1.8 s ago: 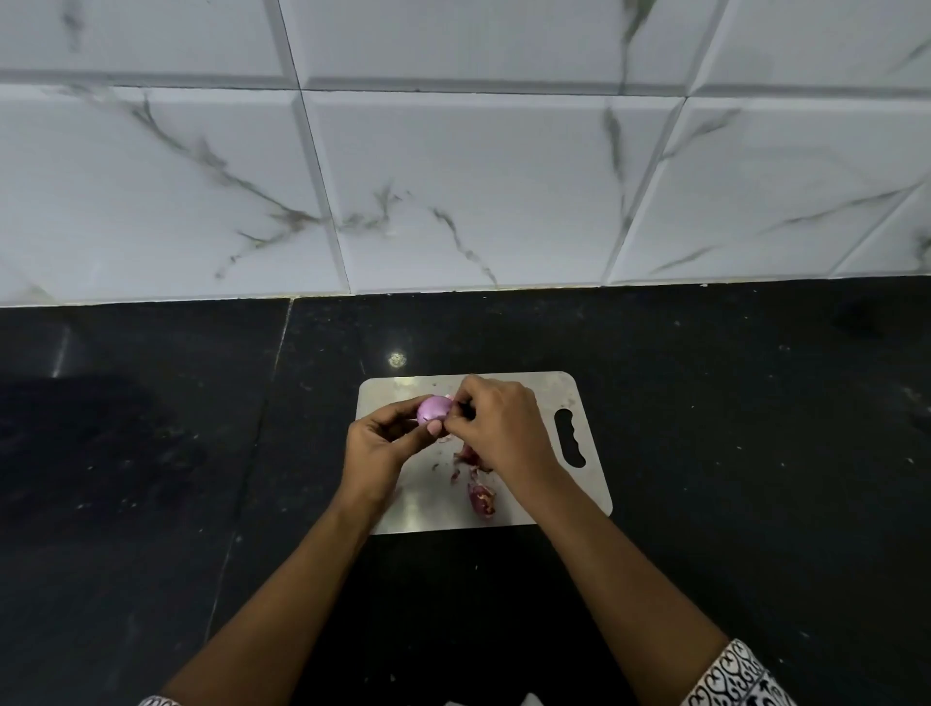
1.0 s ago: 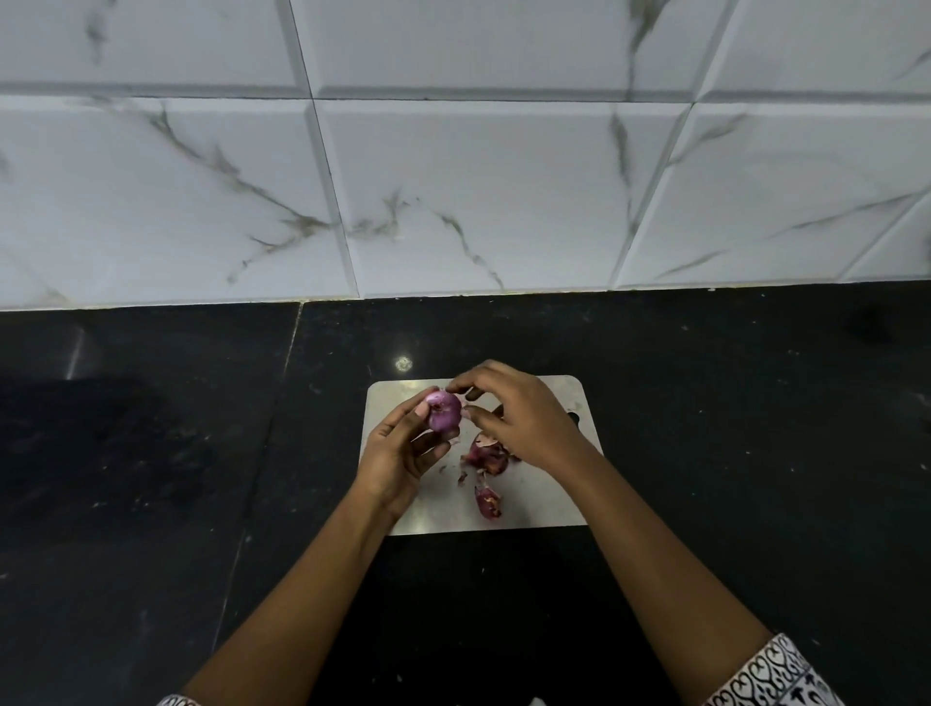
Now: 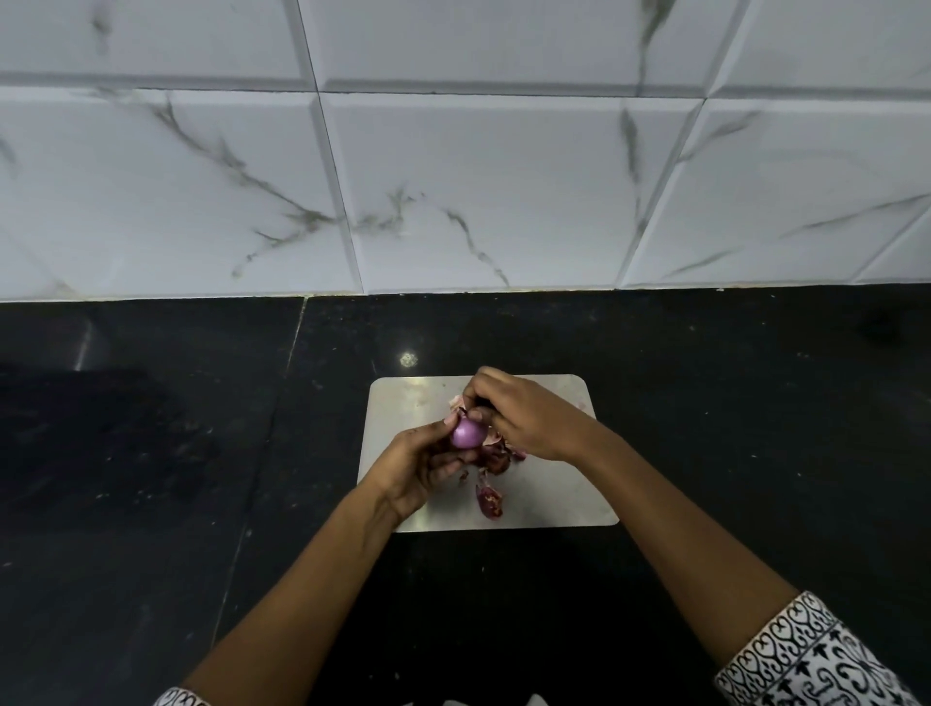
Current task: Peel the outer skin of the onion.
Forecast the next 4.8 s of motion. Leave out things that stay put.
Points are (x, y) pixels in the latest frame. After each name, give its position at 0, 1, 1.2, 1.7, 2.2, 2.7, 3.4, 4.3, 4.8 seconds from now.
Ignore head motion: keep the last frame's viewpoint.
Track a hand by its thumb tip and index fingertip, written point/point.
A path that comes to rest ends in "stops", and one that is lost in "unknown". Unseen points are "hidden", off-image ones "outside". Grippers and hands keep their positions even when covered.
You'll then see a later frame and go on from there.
small red onion: (467, 431) (445, 406) (450, 409) (462, 420) (467, 426) (471, 436) (456, 412) (444, 409) (449, 409)
left hand: (459, 420)/(473, 429) (433, 398)/(456, 391) (437, 401)/(454, 394) (452, 405)/(469, 411) (455, 407)/(476, 421) (460, 416)/(480, 429) (447, 402)/(463, 408) (431, 400)/(453, 403) (444, 411)/(453, 394)
right hand: (470, 409)/(469, 406) (482, 418)/(476, 404) (490, 413)/(479, 407) (477, 428)/(462, 401) (470, 435)/(471, 410) (473, 444)/(472, 426) (459, 421)/(465, 400) (492, 441)/(485, 416) (453, 400)/(459, 384)

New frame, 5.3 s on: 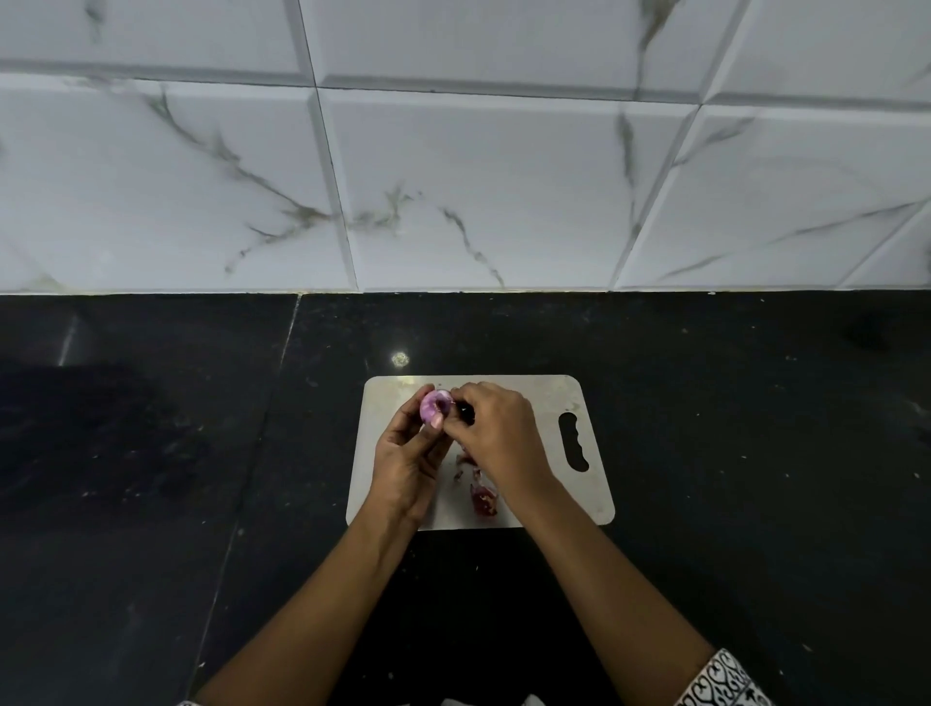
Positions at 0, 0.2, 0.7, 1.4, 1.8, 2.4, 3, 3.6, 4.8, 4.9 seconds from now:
small red onion: (438, 408) (435, 409) (439, 413) (446, 406) (450, 407) (453, 405) (452, 416) (452, 423) (440, 416) (439, 416)
left hand: (450, 417)/(439, 388) (444, 422)/(434, 390) (431, 417)/(443, 396) (429, 403)/(454, 401) (435, 405)/(452, 404) (451, 412)/(460, 394) (448, 425)/(457, 402) (455, 433)/(460, 415) (446, 425)/(447, 395) (446, 426)/(446, 397)
right hand: (435, 405)/(448, 392) (434, 408)/(449, 402) (448, 404)/(447, 407) (464, 411)/(460, 406) (494, 416)/(485, 407) (449, 394)/(458, 386) (455, 406)/(456, 385) (474, 400)/(464, 398) (434, 404)/(447, 390) (436, 403)/(448, 389)

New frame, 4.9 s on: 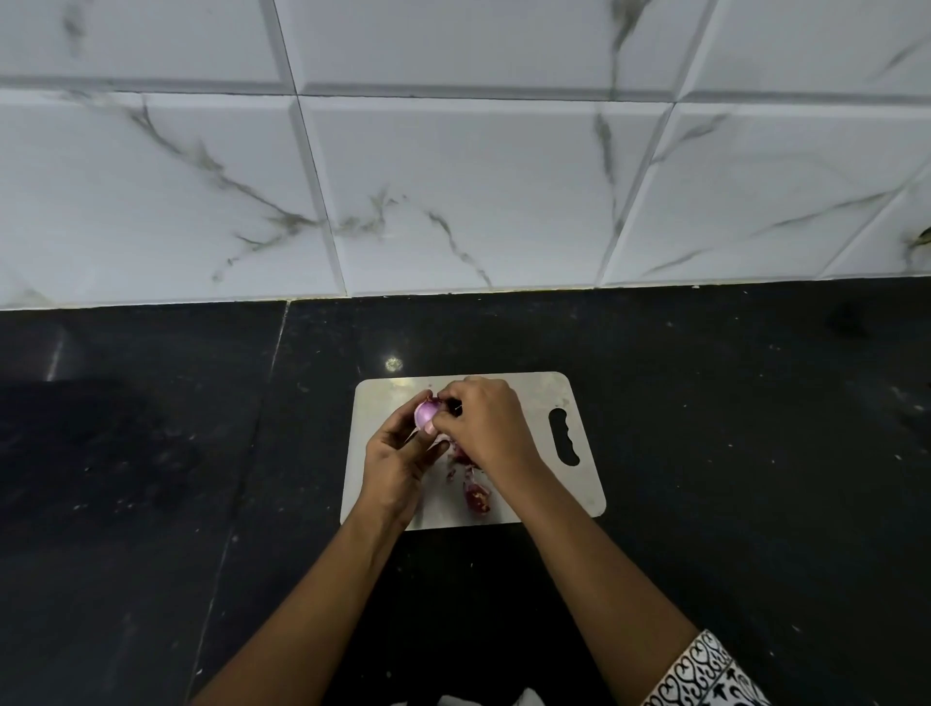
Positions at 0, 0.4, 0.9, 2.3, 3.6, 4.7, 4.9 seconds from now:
right hand: (425, 402)/(437, 389) (438, 402)/(445, 395) (482, 405)/(475, 397) (468, 397)/(465, 389) (489, 408)/(479, 392) (439, 419)/(444, 409) (440, 419)/(445, 409)

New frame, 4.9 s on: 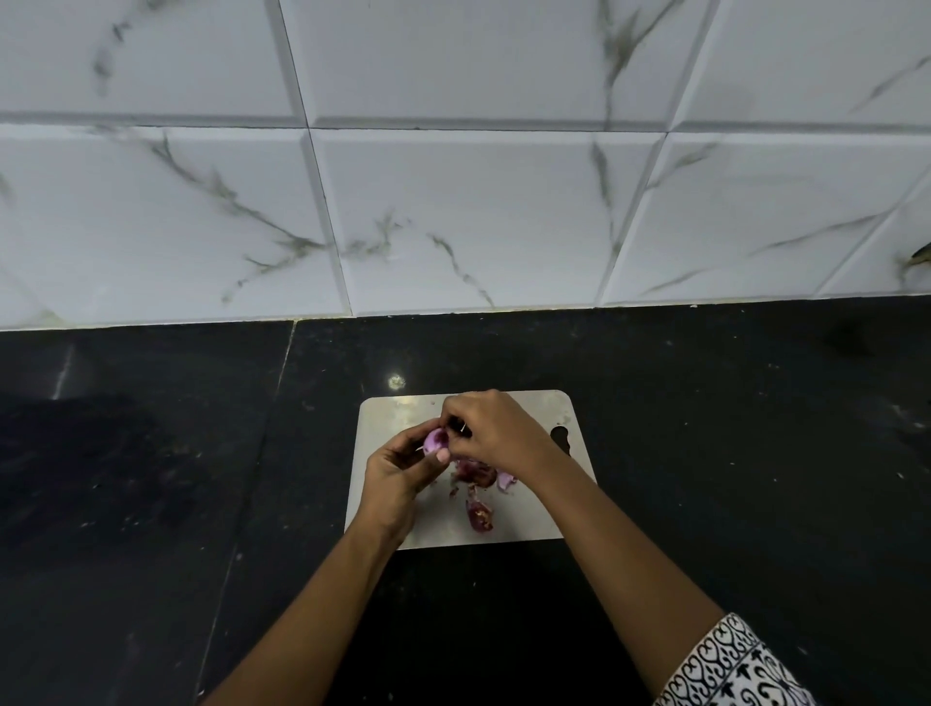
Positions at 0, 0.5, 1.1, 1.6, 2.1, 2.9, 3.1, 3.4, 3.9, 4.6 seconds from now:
small red onion: (438, 443) (440, 441) (434, 424) (415, 419) (424, 422) (429, 423) (413, 422) (425, 426) (423, 420) (412, 417)
left hand: (447, 456)/(444, 423) (450, 458)/(446, 422) (430, 428)/(429, 404) (413, 421)/(418, 410) (411, 416)/(434, 413) (416, 421)/(438, 416) (404, 423)/(431, 417) (424, 426)/(445, 412) (407, 417)/(445, 408) (395, 417)/(418, 408)
right hand: (443, 437)/(448, 427) (454, 429)/(448, 416) (465, 421)/(464, 409) (495, 425)/(487, 416) (429, 420)/(432, 400) (452, 396)/(449, 396) (485, 394)/(478, 390) (461, 407)/(454, 393) (424, 423)/(428, 401) (472, 418)/(477, 404)

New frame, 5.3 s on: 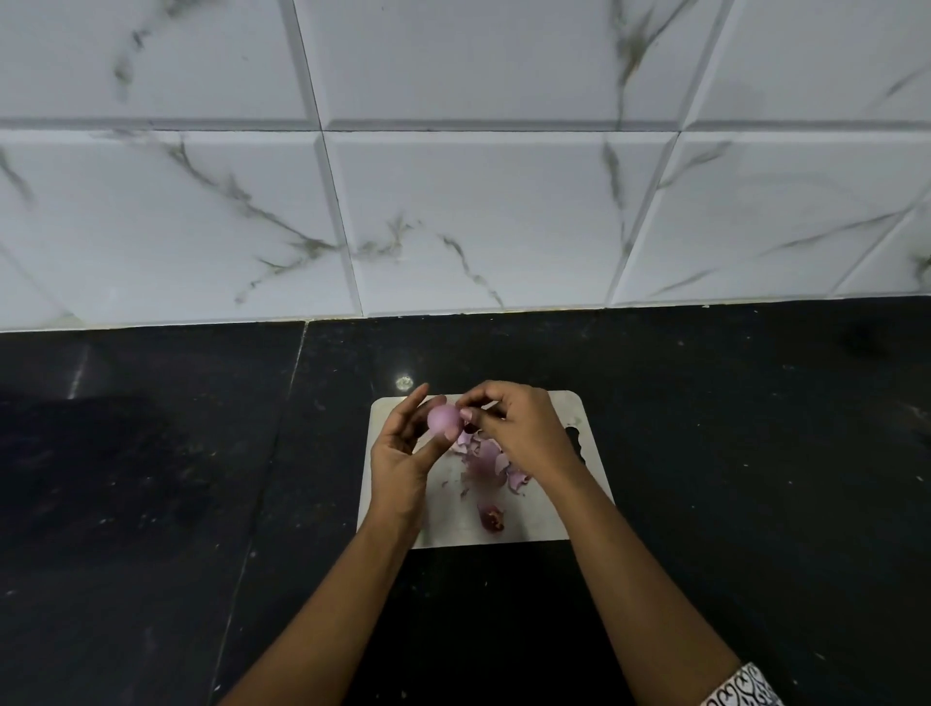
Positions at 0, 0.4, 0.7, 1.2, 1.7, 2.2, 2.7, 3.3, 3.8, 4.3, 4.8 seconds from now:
small red onion: (444, 422) (448, 417) (445, 417) (448, 417) (459, 422) (465, 421) (468, 424) (471, 427) (467, 426) (449, 421) (459, 423)
left hand: (458, 432)/(433, 387) (457, 432)/(451, 400) (458, 435)/(447, 405) (460, 439)/(445, 400) (469, 444)/(460, 406) (447, 419)/(470, 418) (463, 434)/(476, 424) (462, 422)/(474, 410) (458, 422)/(464, 404) (441, 425)/(449, 401) (464, 437)/(462, 404)
right hand: (463, 409)/(455, 402) (483, 391)/(474, 391) (444, 403)/(447, 400) (483, 437)/(475, 406) (443, 435)/(450, 398) (444, 433)/(444, 405) (463, 402)/(453, 414) (489, 410)/(480, 399) (484, 412)/(486, 406) (496, 416)/(490, 415) (482, 418)/(474, 405)

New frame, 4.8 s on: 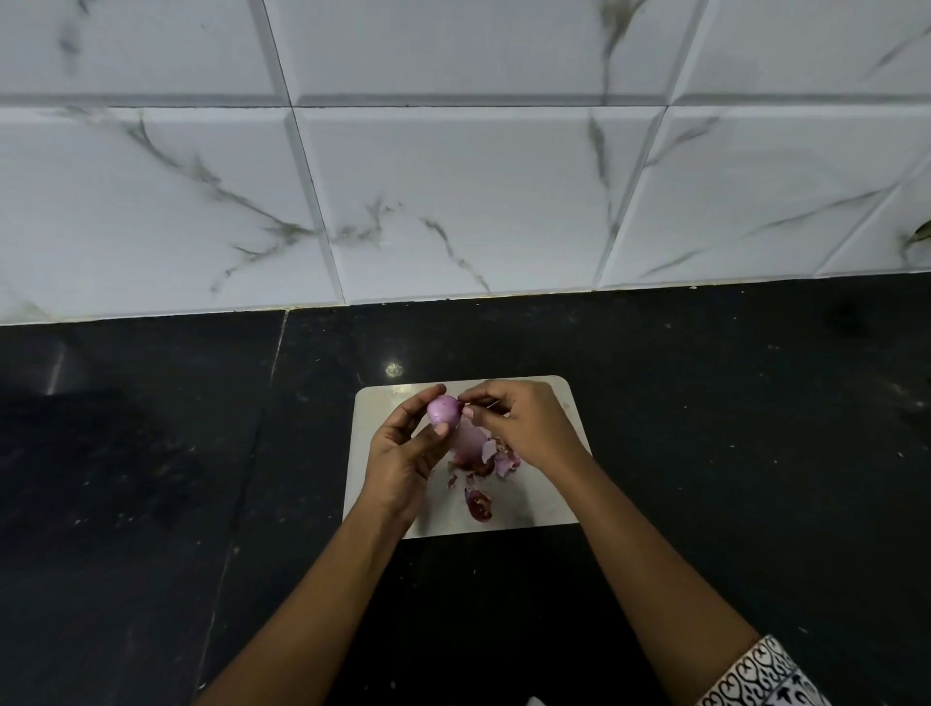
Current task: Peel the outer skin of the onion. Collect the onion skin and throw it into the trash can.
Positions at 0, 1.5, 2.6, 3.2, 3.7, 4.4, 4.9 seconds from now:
small red onion: (444, 412) (436, 407) (439, 411) (432, 419) (439, 436) (556, 426) (637, 424)
left hand: (449, 426)/(446, 392) (444, 405)/(443, 378) (457, 425)/(435, 388) (455, 433)/(432, 403) (455, 442)/(441, 416) (539, 443)/(529, 401) (418, 427)/(406, 388)
right hand: (467, 406)/(458, 393) (458, 392)/(453, 385) (466, 408)/(464, 386) (474, 427)/(466, 412) (493, 424)/(493, 422) (534, 433)/(545, 405) (623, 438)/(633, 405)

